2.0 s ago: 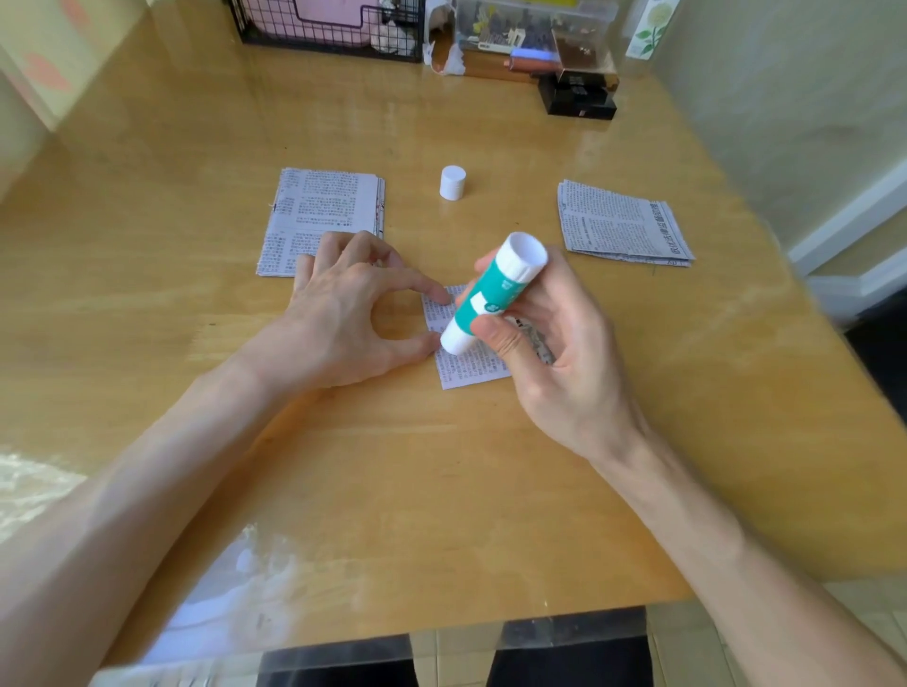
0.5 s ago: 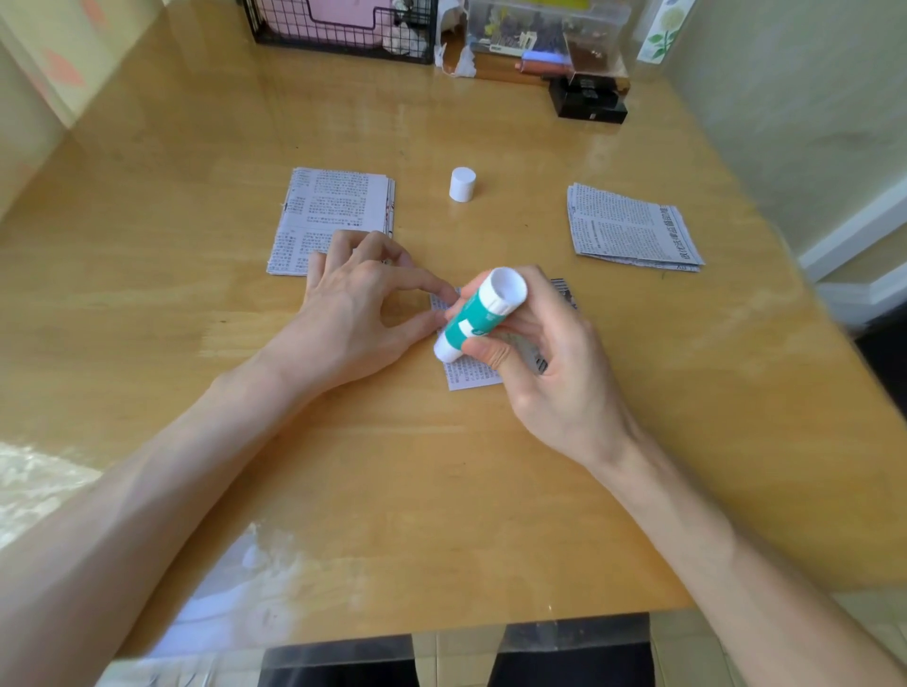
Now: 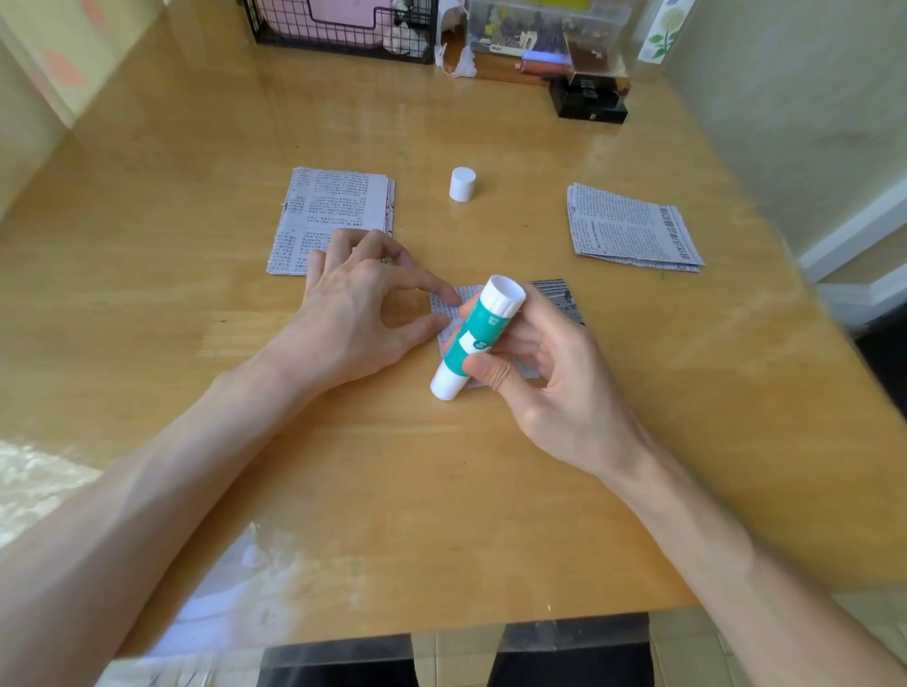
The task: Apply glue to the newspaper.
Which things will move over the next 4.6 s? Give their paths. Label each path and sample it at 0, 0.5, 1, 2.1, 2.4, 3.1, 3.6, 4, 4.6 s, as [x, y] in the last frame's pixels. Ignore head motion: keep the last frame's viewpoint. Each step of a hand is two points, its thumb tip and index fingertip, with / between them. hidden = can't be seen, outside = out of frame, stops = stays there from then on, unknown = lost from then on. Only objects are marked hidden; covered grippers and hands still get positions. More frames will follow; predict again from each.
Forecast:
green and white glue stick: [478, 337] [502, 295] [504, 297] [495, 332] [508, 333] [551, 322] [594, 315] [614, 311] [654, 296]
left hand: [452, 315]/[461, 295] [445, 302]/[466, 293] [456, 337]/[465, 297] [470, 353]/[466, 300] stops
right hand: [465, 353]/[469, 308] [483, 314]/[502, 281] [488, 314]/[506, 290] [483, 351]/[502, 331] [505, 352]/[501, 324] [533, 343]/[551, 326] [571, 334]/[593, 323] [590, 329]/[612, 321] [630, 313]/[639, 275]

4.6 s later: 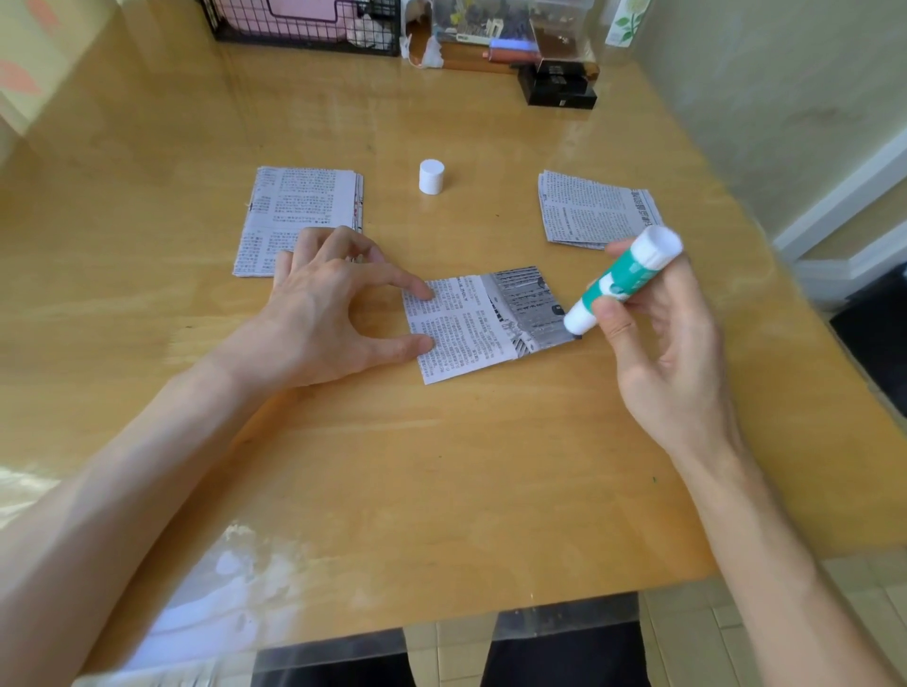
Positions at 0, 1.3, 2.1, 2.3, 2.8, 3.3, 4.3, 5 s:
green and white glue stick: [622, 279] [481, 298] [528, 293] [545, 290] [584, 285] [582, 275] [484, 326] [533, 314]
left hand: [435, 344]/[437, 295] [440, 354]/[436, 292] [442, 356]/[436, 294] [442, 356]/[436, 294] [443, 358]/[438, 295] [442, 357]/[438, 295] [437, 367]/[436, 290] [436, 368]/[435, 293]
right hand: [599, 297]/[607, 259] [471, 322]/[488, 306] [508, 314]/[533, 300] [523, 309]/[549, 291] [561, 302]/[590, 292] [557, 289]/[580, 268] [472, 349]/[480, 311] [517, 341]/[533, 314]

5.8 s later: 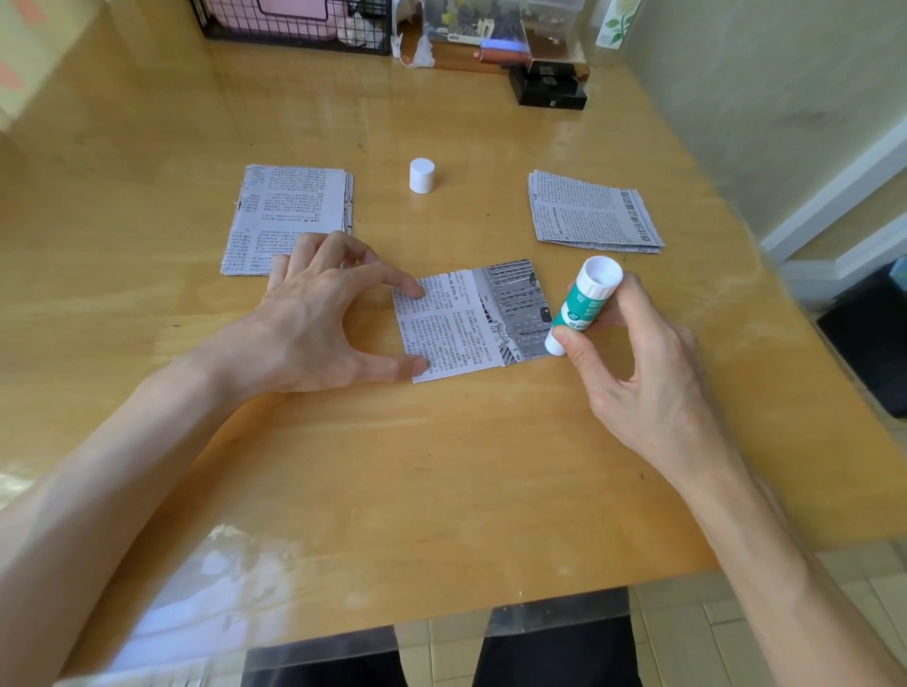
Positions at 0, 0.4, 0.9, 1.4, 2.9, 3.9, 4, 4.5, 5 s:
green and white glue stick: [581, 305] [649, 263] [470, 271] [453, 283] [520, 275] [452, 270] [445, 274] [460, 233] [444, 279]
newspaper piece with dark picture panel: [475, 319] [477, 321] [460, 304] [460, 315] [493, 347] stops
left hand: [427, 370]/[427, 293] [425, 368]/[425, 293] [403, 310]/[401, 267] [396, 307]/[408, 278] [398, 352]/[451, 338] [397, 351]/[451, 333] [396, 356]/[450, 335] stops
right hand: [562, 328]/[585, 312] [615, 279]/[639, 263] [455, 295]/[462, 269] [432, 309]/[463, 289] [492, 291]/[520, 285] [444, 298]/[442, 266] [442, 302]/[447, 275] [446, 269]/[445, 234] [440, 305]/[441, 278]

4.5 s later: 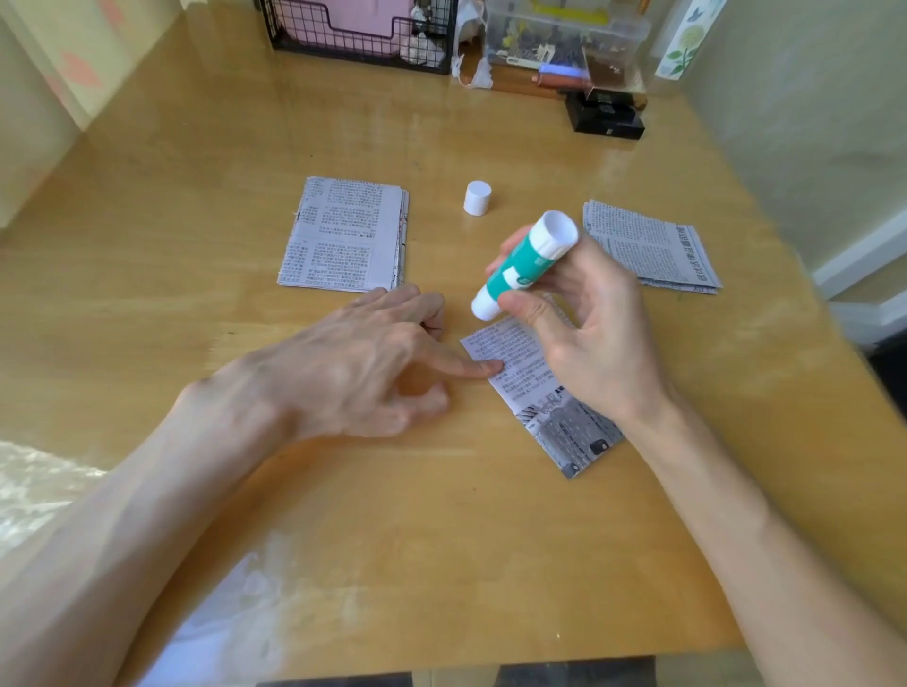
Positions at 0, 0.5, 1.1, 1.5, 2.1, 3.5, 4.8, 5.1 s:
green and white glue stick: [523, 265] [500, 308] [547, 288] [525, 304] [558, 278] [570, 279] [640, 268] [638, 245]
newspaper piece with dark picture panel: [544, 385] [541, 386] [547, 383] [545, 385] [548, 384] [557, 380] [573, 370] [560, 378]
left hand: [452, 387]/[508, 363] [446, 388]/[504, 366] [449, 395]/[502, 369] [446, 400]/[503, 373] [443, 403]/[501, 371] [461, 401]/[478, 364] [459, 401]/[489, 366] [459, 379]/[486, 365]
right hand: [504, 299]/[507, 265] [494, 334]/[497, 307] [524, 314]/[535, 285] [506, 328]/[527, 309] [536, 300]/[560, 275] [543, 304]/[570, 279] [610, 279]/[632, 266] [607, 253]/[655, 210]

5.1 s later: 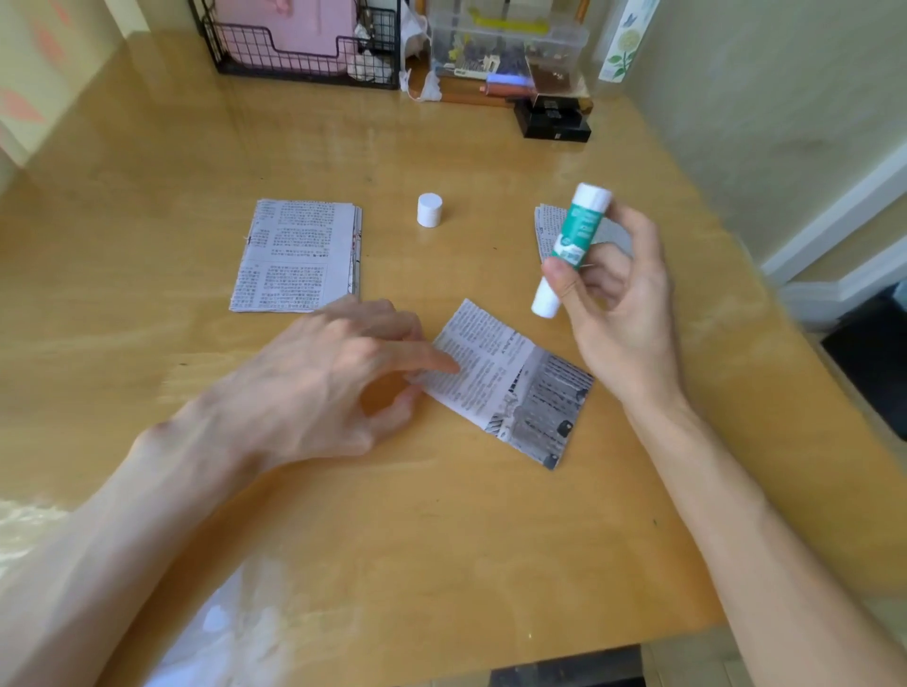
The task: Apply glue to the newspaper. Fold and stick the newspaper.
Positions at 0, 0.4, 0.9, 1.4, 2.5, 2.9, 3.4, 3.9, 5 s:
green and white glue stick: [571, 248] [545, 218] [491, 217] [450, 194] stops
newspaper piece with bold headline: [296, 255] [296, 255] [296, 255] [296, 255] [301, 250] [297, 250] [425, 243] [491, 300] [507, 376]
left hand: [418, 390]/[444, 374] [427, 357]/[450, 350] [358, 294]/[395, 283] [338, 272]/[365, 253] [234, 190]/[251, 182] [213, 180]/[239, 175] [349, 239]/[336, 184] [404, 278]/[408, 243] [447, 350]/[450, 291]
right hand: [551, 256]/[593, 212] [532, 226]/[529, 221] [479, 230]/[492, 206] [435, 213]/[454, 193] [341, 309]/[332, 315] [310, 290]/[317, 290] [500, 258]/[506, 250] [556, 303]/[556, 297] [567, 367]/[587, 340]

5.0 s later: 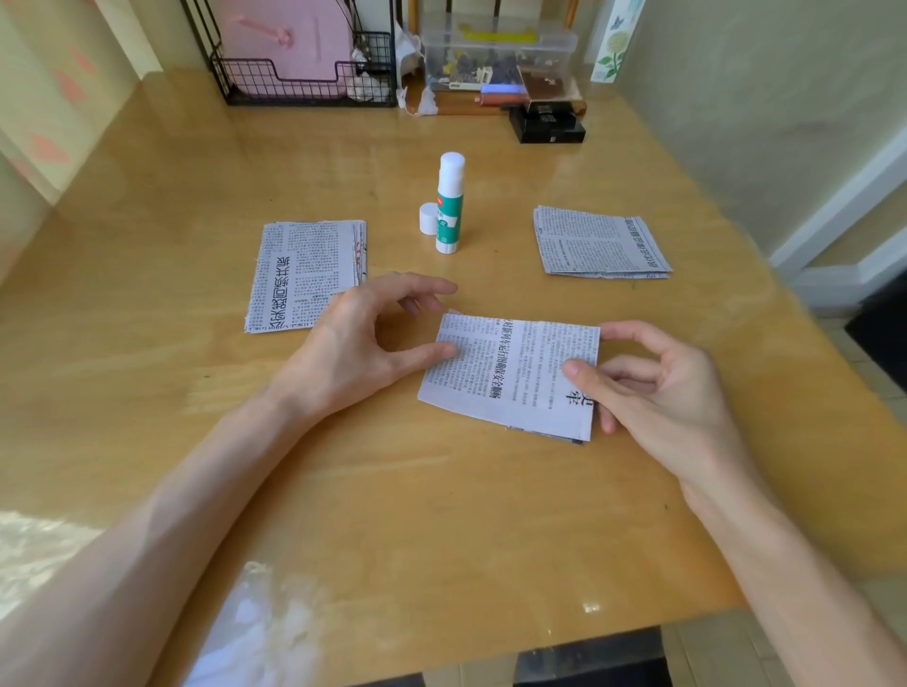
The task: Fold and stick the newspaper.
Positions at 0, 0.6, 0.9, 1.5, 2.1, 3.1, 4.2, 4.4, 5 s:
left hand: [452, 351]/[453, 294] [455, 356]/[458, 299] [454, 358]/[458, 299] [459, 360]/[460, 302] [462, 360]/[464, 306] [480, 413]/[483, 369] [464, 403]/[455, 328] stops
right hand: [569, 360]/[588, 333] [574, 350]/[586, 346] [575, 345]/[589, 352] [567, 361]/[584, 344] [566, 371]/[578, 347] [513, 400]/[523, 371] [514, 355]/[499, 336] [550, 359]/[530, 344] [561, 377]/[580, 333]

